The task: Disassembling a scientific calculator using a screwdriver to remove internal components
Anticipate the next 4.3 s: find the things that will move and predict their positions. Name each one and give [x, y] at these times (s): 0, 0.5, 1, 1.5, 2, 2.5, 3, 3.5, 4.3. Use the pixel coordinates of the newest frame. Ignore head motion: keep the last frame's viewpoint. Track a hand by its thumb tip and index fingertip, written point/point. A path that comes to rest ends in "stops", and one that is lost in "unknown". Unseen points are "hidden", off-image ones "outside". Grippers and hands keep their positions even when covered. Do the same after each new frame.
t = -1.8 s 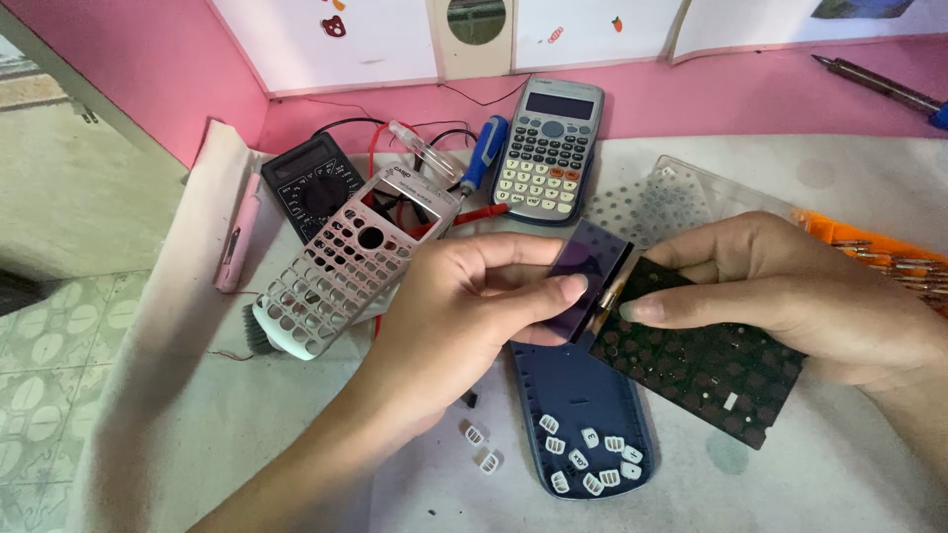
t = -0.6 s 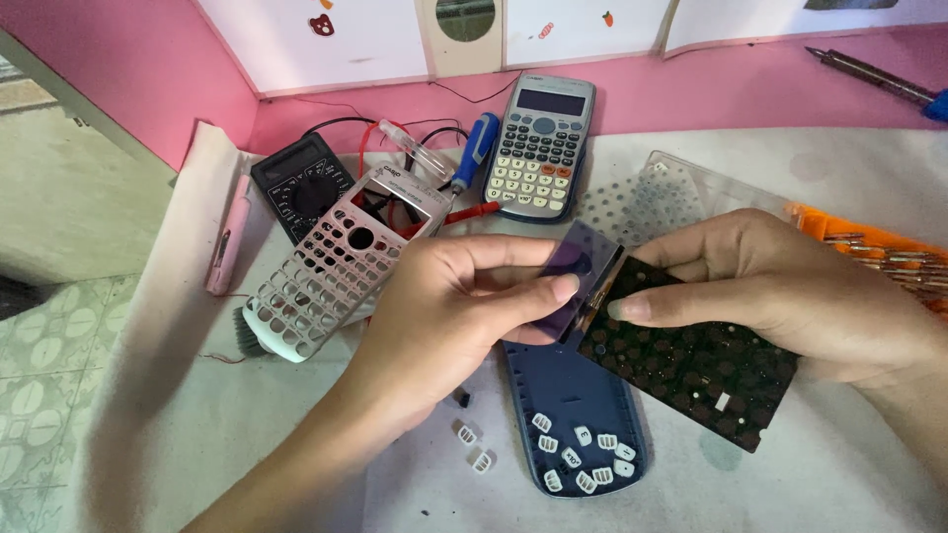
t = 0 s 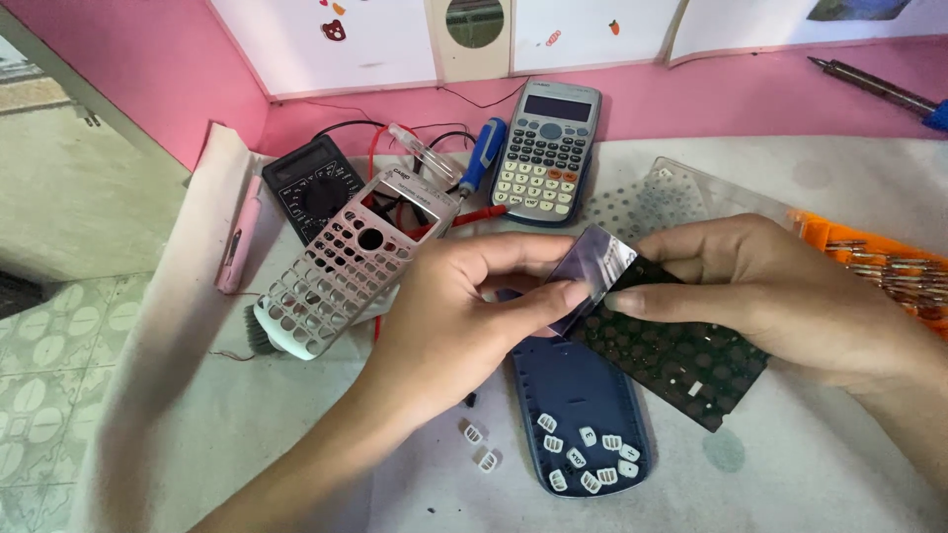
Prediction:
dark circuit board: [670, 343] [637, 346] [630, 274] [552, 213] [562, 230] stops
purple LCD panel: [587, 275] [598, 273] [621, 240] [531, 175] [603, 208] stops
dotted rubber keypad membrane: [649, 210] [649, 210] [649, 210] [649, 210] [649, 210] [649, 210] [649, 210] [649, 210] [623, 198]
left hand: [585, 296]/[593, 249] [590, 291]/[588, 252] [592, 303]/[585, 267] [526, 224]/[519, 213] [550, 277]/[556, 268] [546, 411]/[546, 427] [556, 406]/[566, 396] [555, 339]/[594, 343] [572, 218]/[581, 165]
right hand: [619, 305]/[583, 286] [613, 312]/[575, 263] [639, 247]/[628, 189] [652, 231]/[680, 180] [614, 482]/[577, 463] [611, 492]/[586, 465] [597, 483]/[607, 497] [609, 447]/[589, 461] [611, 500]/[586, 492]

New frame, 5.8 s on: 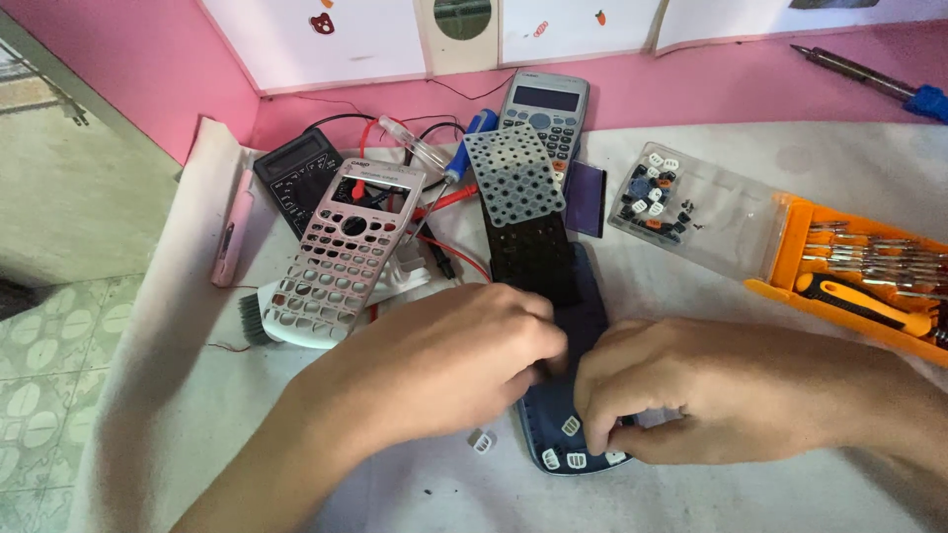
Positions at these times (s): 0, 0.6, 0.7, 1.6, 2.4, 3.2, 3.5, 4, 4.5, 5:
white calculator key: [570, 426] [570, 426] [570, 426] [570, 426] [570, 426] [570, 426] [576, 426] [587, 426] [597, 426] hidden
left hand: [515, 364]/[535, 383] [544, 350]/[566, 364] [521, 338]/[567, 357] [573, 226]/[581, 210] [532, 378]/[553, 380] [575, 221]/[588, 211] [568, 234]/[587, 226] [560, 232]/[584, 230] [680, 171]/[712, 157] [420, 369]/[431, 358]
right hand: [600, 439]/[599, 461] [649, 322]/[644, 313] [646, 248]/[624, 229] [691, 141]/[639, 181] [616, 444]/[595, 445] [579, 383]/[562, 372] [577, 456]/[541, 456] [575, 453]/[559, 468] [591, 423]/[593, 422] [657, 180]/[655, 181]

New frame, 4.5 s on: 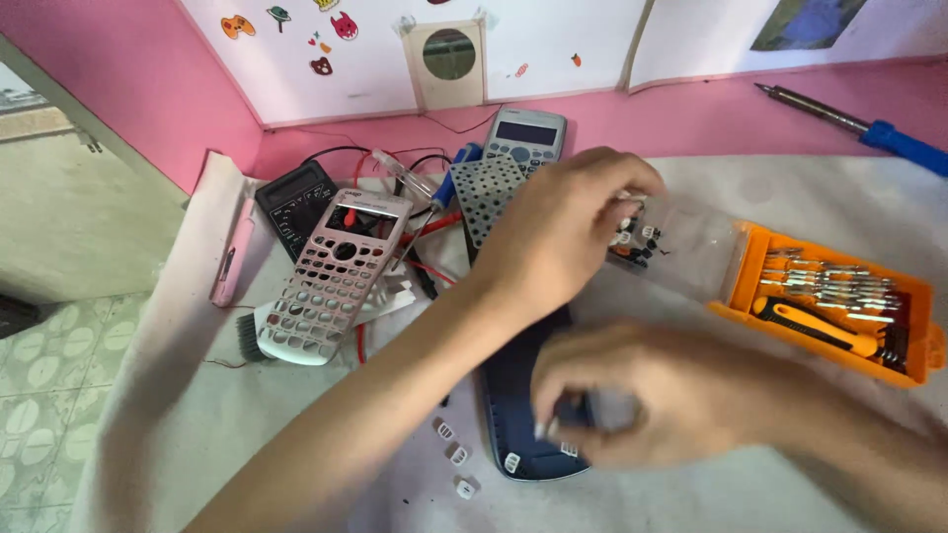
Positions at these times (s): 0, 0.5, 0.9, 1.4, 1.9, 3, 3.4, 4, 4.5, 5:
calculator front casing: [333, 274] [333, 274] [333, 274] [333, 274] [333, 274] [333, 274] [353, 288] [361, 287] stops
left hand: [632, 204]/[657, 193] [398, 382]/[409, 372] [403, 382]/[414, 373] [358, 393]/[400, 360] [394, 368]/[412, 351] [393, 382]/[462, 337] [441, 338]/[470, 326] [558, 263]/[567, 244] [446, 479]/[469, 456] [476, 507]/[494, 487]
right hand: [551, 431]/[551, 430] [615, 211]/[615, 211] [448, 387]/[428, 368] [430, 369]/[416, 381] [426, 375]/[419, 378] [563, 476]/[550, 473] [603, 323]/[593, 321] [637, 236]/[635, 218] [537, 503]/[488, 495] [520, 507]/[505, 522]

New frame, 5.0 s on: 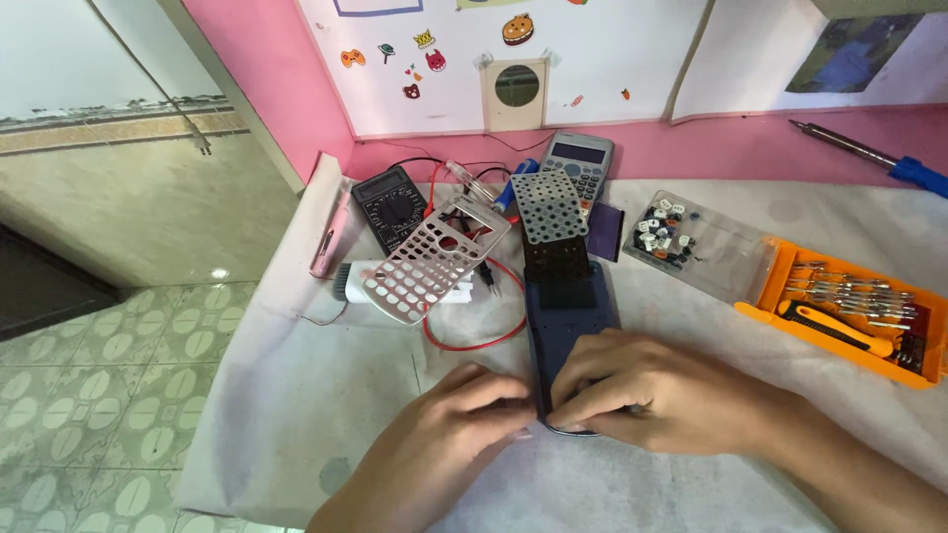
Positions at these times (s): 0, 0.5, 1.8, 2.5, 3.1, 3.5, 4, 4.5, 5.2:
left hand: [523, 434]/[540, 417] [493, 417]/[520, 405] [484, 378]/[499, 367] [671, 215]/[676, 206] [486, 408]/[503, 378] [470, 407]/[478, 412] [591, 243]/[643, 224] [655, 253]/[659, 239] [660, 254]/[652, 252]
right hand: [564, 423]/[550, 435] [562, 415]/[556, 411] [601, 321]/[600, 322] [686, 196]/[676, 192] [702, 217]/[683, 212] [706, 230]/[688, 233] [712, 199]/[692, 200] [713, 235]/[688, 230] [714, 252]/[705, 260]

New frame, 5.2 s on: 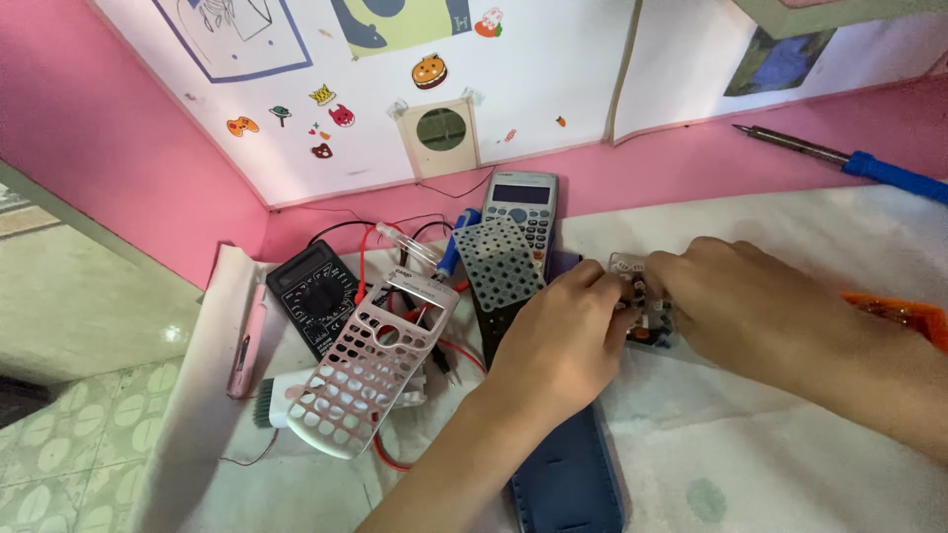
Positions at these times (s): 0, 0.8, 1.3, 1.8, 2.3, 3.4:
dotted rubber keypad membrane: [499, 264] [499, 264] [499, 264] [499, 264] [499, 264] [494, 207]
orange screwdriver bit case with clear lid: [755, 318] [778, 322] [771, 332] [767, 320] [773, 315] [773, 315]
left hand: [629, 313]/[619, 307] [624, 309]/[618, 311] [628, 309]/[630, 300] [624, 307]/[625, 306] [575, 255]/[576, 253] [489, 219]/[487, 199]
right hand: [686, 297]/[677, 303] [746, 340]/[674, 319] [742, 325]/[707, 315] [762, 360]/[683, 309] [751, 400]/[685, 348] [564, 319]/[558, 247]

